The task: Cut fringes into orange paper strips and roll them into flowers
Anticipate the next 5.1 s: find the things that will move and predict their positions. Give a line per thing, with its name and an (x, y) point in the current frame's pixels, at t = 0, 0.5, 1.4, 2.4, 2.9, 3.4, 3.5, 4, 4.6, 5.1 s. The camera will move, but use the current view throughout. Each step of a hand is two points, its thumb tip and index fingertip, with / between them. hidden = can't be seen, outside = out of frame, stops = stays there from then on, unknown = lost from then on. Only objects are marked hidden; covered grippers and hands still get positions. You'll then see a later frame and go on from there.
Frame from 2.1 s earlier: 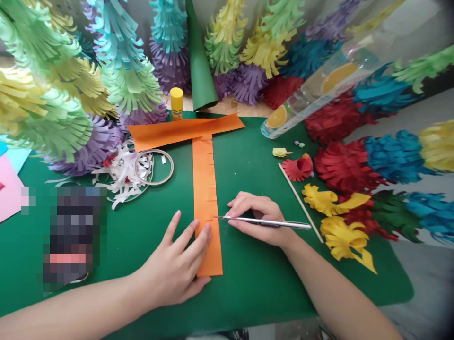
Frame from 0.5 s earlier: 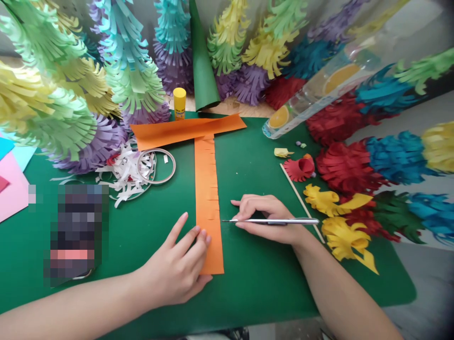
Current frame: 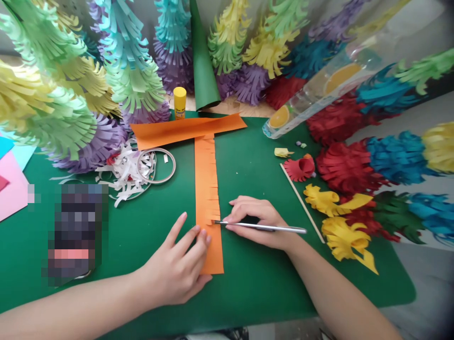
silver craft knife: (260, 227) (254, 230) (268, 234) (254, 232) (260, 233) (253, 234) (252, 235) (258, 239) (275, 236) (268, 235)
left hand: (212, 272)/(212, 240) (212, 269)/(212, 244) (212, 269)/(212, 243) (212, 270)/(212, 244) (210, 262)/(210, 245) stops
right hand: (228, 226)/(232, 227) (222, 230)/(223, 230) (234, 230)/(237, 235) (222, 230)/(224, 230) (230, 233)/(234, 231) (222, 234)/(223, 231) (221, 235)/(221, 231) (225, 235)/(229, 238) (239, 234)/(245, 239) (232, 232)/(235, 234)

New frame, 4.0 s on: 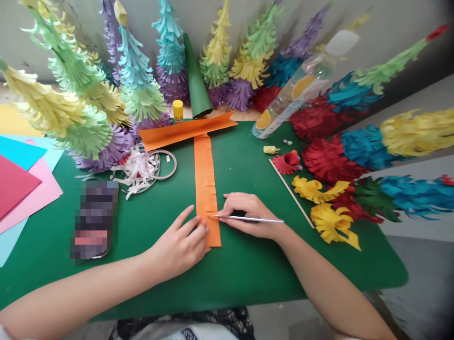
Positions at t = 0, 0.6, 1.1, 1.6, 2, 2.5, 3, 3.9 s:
silver craft knife: (248, 219) (262, 216) (256, 216) (252, 215) (247, 221) (247, 227) (263, 224) (252, 223)
right hand: (220, 218)/(224, 221) (233, 217)/(238, 221) (226, 216)/(229, 218) (222, 214)/(225, 214) (219, 223)/(220, 222) (219, 226)/(219, 227) (235, 224)/(238, 228) (223, 223)/(225, 223)

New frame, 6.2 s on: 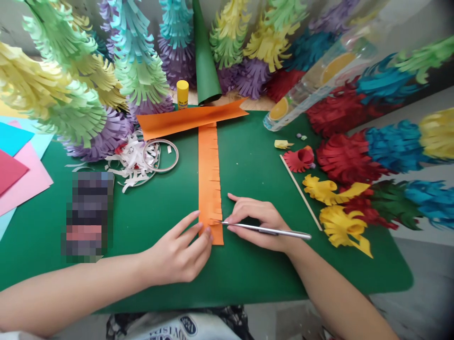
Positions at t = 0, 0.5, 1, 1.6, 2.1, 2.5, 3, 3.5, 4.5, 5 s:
silver craft knife: (264, 230) (257, 228) (256, 232) (277, 232) (266, 227) (255, 229) (256, 233) stops
right hand: (230, 226)/(231, 227) (225, 228)/(225, 227) (224, 227)/(224, 231) (242, 228)/(244, 232) (233, 226)/(235, 228) (225, 226)/(225, 228) (224, 231)/(224, 233) (225, 231)/(224, 233) stops

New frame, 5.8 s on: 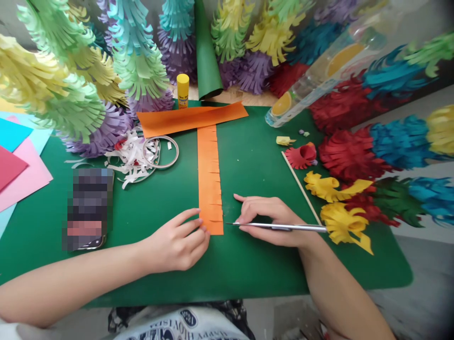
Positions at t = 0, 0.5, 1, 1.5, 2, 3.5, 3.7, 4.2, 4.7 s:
fringed orange paper strip: (209, 174) (209, 174) (209, 174) (209, 174) (209, 174) (209, 175) (208, 175) (209, 179) (215, 194)
silver craft knife: (277, 226) (270, 227) (270, 229) (258, 233) (261, 241) (272, 226) (276, 216) (266, 227) (253, 227)
left hand: (205, 238)/(207, 237) (205, 238)/(207, 237) (205, 241)/(208, 238) (203, 243)/(209, 237) (204, 241)/(208, 238) (206, 241)/(211, 236) (204, 240)/(210, 235) (197, 229)/(213, 237) (195, 216)/(185, 200)
right hand: (242, 225)/(245, 229) (235, 226)/(235, 228) (231, 227)/(234, 229) (225, 233)/(226, 235) (229, 234)/(228, 241) (235, 223)/(237, 224) (240, 211)/(243, 210) (232, 241)/(238, 217) (212, 231)/(229, 212)

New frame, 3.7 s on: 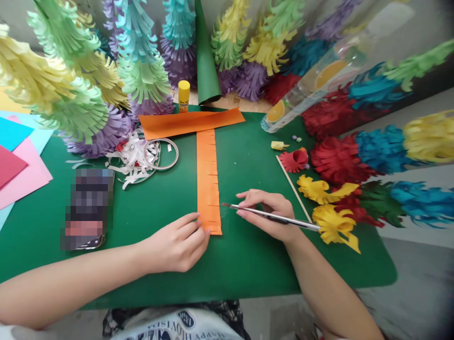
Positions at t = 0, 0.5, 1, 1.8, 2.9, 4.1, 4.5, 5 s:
fringed orange paper strip: (207, 177) (209, 181) (214, 195) (215, 221) (210, 173) (220, 186) (232, 224) (226, 182)
silver craft knife: (271, 216) (262, 226) (249, 226) (243, 230) (256, 178) (253, 198) (272, 232) (261, 191)
left hand: (203, 239)/(208, 235) (197, 228)/(212, 235) (195, 215)/(185, 200) (178, 224)/(183, 187) (166, 184)/(170, 187) (177, 202)/(192, 193) (195, 248)/(207, 233) (177, 224)/(197, 206)
right hand: (238, 211)/(240, 210) (230, 239)/(236, 217) (211, 230)/(227, 212) (220, 214)/(231, 219) (255, 170)/(247, 173) (245, 181)/(235, 180) (262, 212)/(244, 206) (250, 176)/(237, 171)

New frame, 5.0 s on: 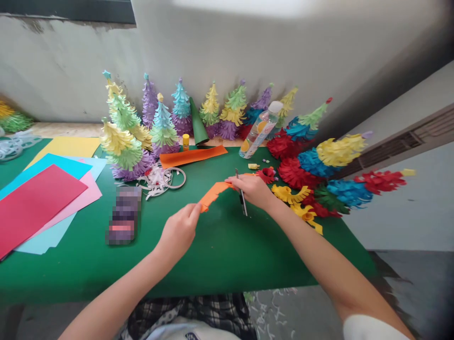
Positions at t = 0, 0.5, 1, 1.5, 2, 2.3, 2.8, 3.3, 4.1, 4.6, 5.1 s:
fringed orange paper strip: (217, 189) (201, 186) (201, 186) (219, 202) (200, 185) (219, 207) (198, 193) (255, 223) (236, 227) (209, 234) (218, 236)
silver craft knife: (242, 195) (220, 186) (218, 186) (234, 201) (215, 186) (233, 203) (209, 189) (261, 214) (242, 220) (210, 213) (221, 211)
left hand: (187, 217)/(200, 206) (197, 205)/(192, 196) (188, 192)/(190, 193) (205, 215)/(209, 215) (188, 194)/(192, 194) (206, 216)/(210, 216) (190, 207)/(191, 207) (254, 242)/(253, 242) (240, 240)/(238, 246) (210, 233)/(209, 243) (216, 237)/(214, 244)
right hand: (232, 185)/(225, 183) (218, 180)/(212, 181) (216, 182)/(210, 183) (231, 198)/(230, 199) (214, 182)/(211, 185) (232, 198)/(230, 201) (208, 186)/(206, 188) (258, 210)/(258, 211) (238, 216)/(239, 217) (211, 207)/(206, 212) (223, 209)/(218, 212)

